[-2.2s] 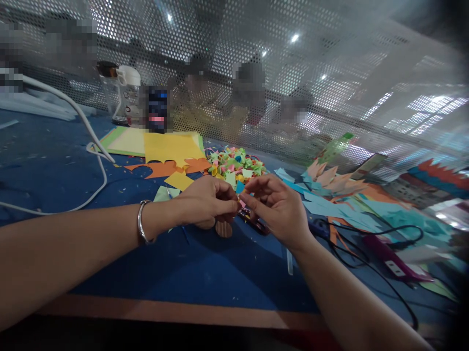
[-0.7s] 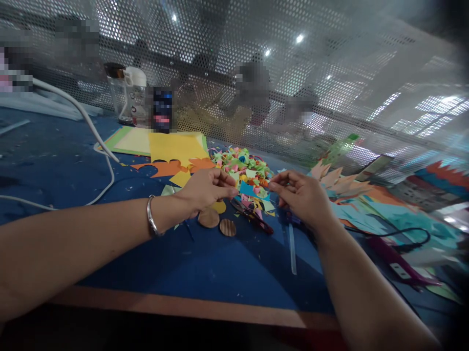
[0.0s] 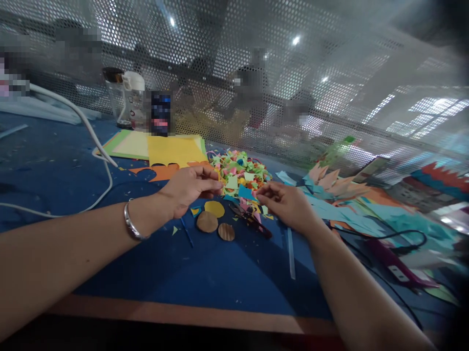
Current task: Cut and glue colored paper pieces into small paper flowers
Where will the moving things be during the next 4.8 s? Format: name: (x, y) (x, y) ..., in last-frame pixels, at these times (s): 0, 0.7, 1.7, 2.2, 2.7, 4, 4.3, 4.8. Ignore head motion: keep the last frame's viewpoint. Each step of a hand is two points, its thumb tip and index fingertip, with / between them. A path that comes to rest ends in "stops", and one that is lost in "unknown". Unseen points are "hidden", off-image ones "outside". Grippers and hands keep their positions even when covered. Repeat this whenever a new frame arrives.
thin blue paintbrush: (187, 232) (187, 232) (187, 232) (186, 223) (210, 206) (249, 178) stops
thin yellow paper strip: hidden hidden hidden hidden (183, 162) (222, 184) (224, 185) (222, 190)
light green paper scrap: (166, 200) (166, 200) (166, 200) (166, 200) (182, 189) (190, 202) stops
left hand: (224, 185)/(217, 181) (222, 180)/(214, 176) (199, 159)/(193, 155) (196, 155)/(191, 151) (186, 145)/(179, 142) (230, 192)/(222, 189) (232, 191)/(223, 187) (217, 172)/(221, 183)
right hand: (257, 196)/(258, 198) (252, 201)/(256, 206) (212, 219)/(214, 224) (186, 219)/(186, 222) (211, 209)/(211, 206) (247, 168)/(250, 173) (244, 169)/(247, 176) (242, 173)/(244, 175)

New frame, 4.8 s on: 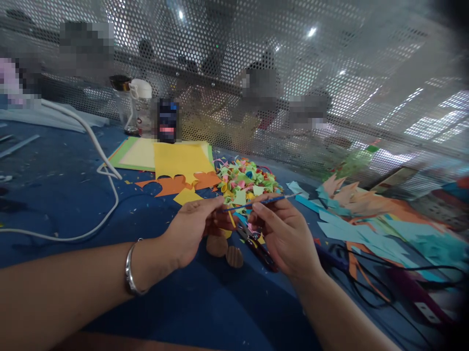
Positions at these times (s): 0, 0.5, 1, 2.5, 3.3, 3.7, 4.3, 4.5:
thin blue paintbrush: (259, 203) (262, 203) (266, 208) (269, 213) stops
left hand: (226, 197)/(231, 210) (238, 206)/(234, 218) (237, 209)/(234, 223) (240, 204)/(231, 213) (240, 222)/(231, 213) (235, 224)/(232, 215) (238, 222)/(233, 217) (221, 206)/(222, 210)
right hand: (254, 202)/(256, 202) (257, 202)/(259, 203) (257, 199)/(255, 209) (249, 209)/(253, 220) (245, 210)/(248, 220) (245, 213)/(249, 222) stops

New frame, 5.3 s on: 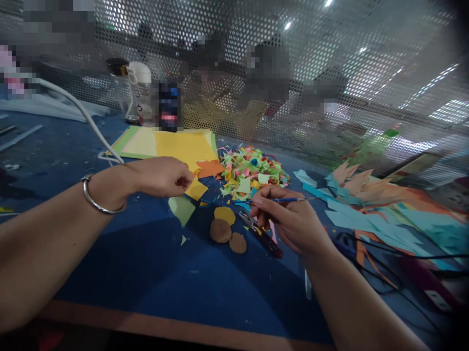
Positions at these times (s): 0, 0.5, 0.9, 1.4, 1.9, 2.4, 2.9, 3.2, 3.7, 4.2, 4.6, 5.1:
thin blue paintbrush: (276, 201) (270, 202) (272, 200) (276, 196) (272, 213) (272, 211) (276, 208) (275, 210) (236, 248) stops
light green paper scrap: (182, 209) (174, 215) (167, 221) stops
left hand: (178, 189)/(177, 196) (235, 219)/(240, 201) (225, 204)/(233, 201) (222, 204)/(226, 187) (222, 187)/(222, 174) (224, 190)/(219, 176) (223, 191)/(220, 181) (219, 186)/(218, 179) (227, 197)/(223, 188) (237, 204)/(229, 190) (234, 202)/(228, 187) (233, 202)/(228, 189)
right hand: (252, 198)/(255, 207) (247, 199)/(251, 210) (250, 197)/(253, 208) (258, 191)/(261, 203) (244, 206)/(245, 213) (243, 206)/(245, 212) (249, 203)/(251, 210) (249, 204)/(250, 211) (245, 215)/(241, 218) (243, 210)/(237, 208) (241, 212)/(232, 210) (241, 210)/(234, 212)

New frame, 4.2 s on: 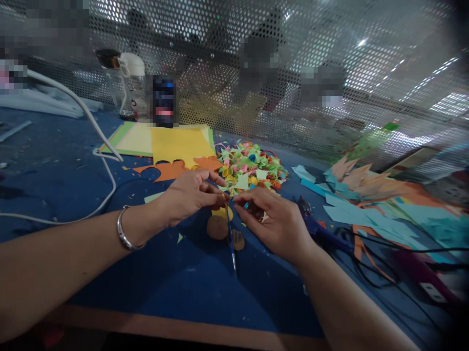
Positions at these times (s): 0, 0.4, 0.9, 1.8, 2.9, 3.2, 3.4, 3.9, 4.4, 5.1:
thin yellow paper strip: (226, 200) (227, 204) (228, 203) (231, 201) (221, 220) (221, 221) (217, 225) stops
small blue paper strip: hidden hidden hidden hidden (206, 199) (209, 190) (219, 189) (228, 197) (234, 194) (231, 198)
left hand: (233, 201)/(225, 186) (230, 198)/(224, 183) (229, 199)/(224, 186) (235, 208)/(228, 188) (202, 203)/(208, 200) (207, 190)/(207, 192) (219, 187)/(215, 188) (227, 194)/(224, 196) (231, 199)/(226, 195) (223, 201)/(223, 199)
right hand: (239, 206)/(234, 205) (237, 209)/(228, 207) (237, 207)/(230, 209) (236, 203)/(232, 204) (225, 221)/(223, 223) (226, 218)/(223, 221) (229, 205)/(228, 210) (229, 201)/(230, 205) (239, 199)/(237, 201) (241, 203)/(234, 202)

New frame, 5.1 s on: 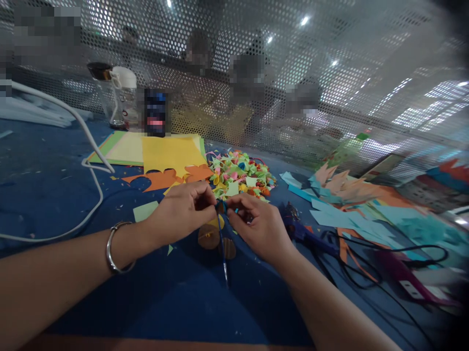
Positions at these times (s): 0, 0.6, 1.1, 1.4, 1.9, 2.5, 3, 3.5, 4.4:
small blue paper strip: (221, 207) (222, 204) (221, 212) (221, 210) (220, 217) (212, 228) (218, 219) (226, 211) (224, 219)
left hand: (214, 210)/(214, 209) (218, 208)/(216, 207) (215, 211)/(220, 208) (214, 211)/(217, 208) (216, 217)/(222, 208) (209, 229)/(211, 225) (218, 205)/(217, 201) (227, 218)/(222, 205) (214, 217)/(221, 221)
right hand: (231, 211)/(225, 210) (229, 211)/(223, 209) (228, 214)/(223, 212) (228, 214)/(223, 212) (227, 219)/(221, 219) (219, 237)/(208, 231) (225, 227)/(218, 220) (232, 217)/(227, 214) (230, 222)/(223, 220)

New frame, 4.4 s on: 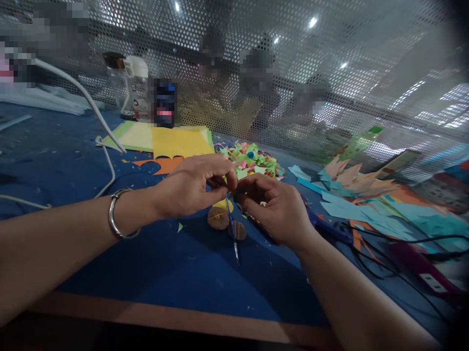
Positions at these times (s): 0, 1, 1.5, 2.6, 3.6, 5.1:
left hand: (226, 190)/(233, 193) (230, 195)/(230, 190) (225, 191)/(227, 192) (225, 193)/(227, 191) (217, 196)/(224, 196) (222, 196)/(228, 196)

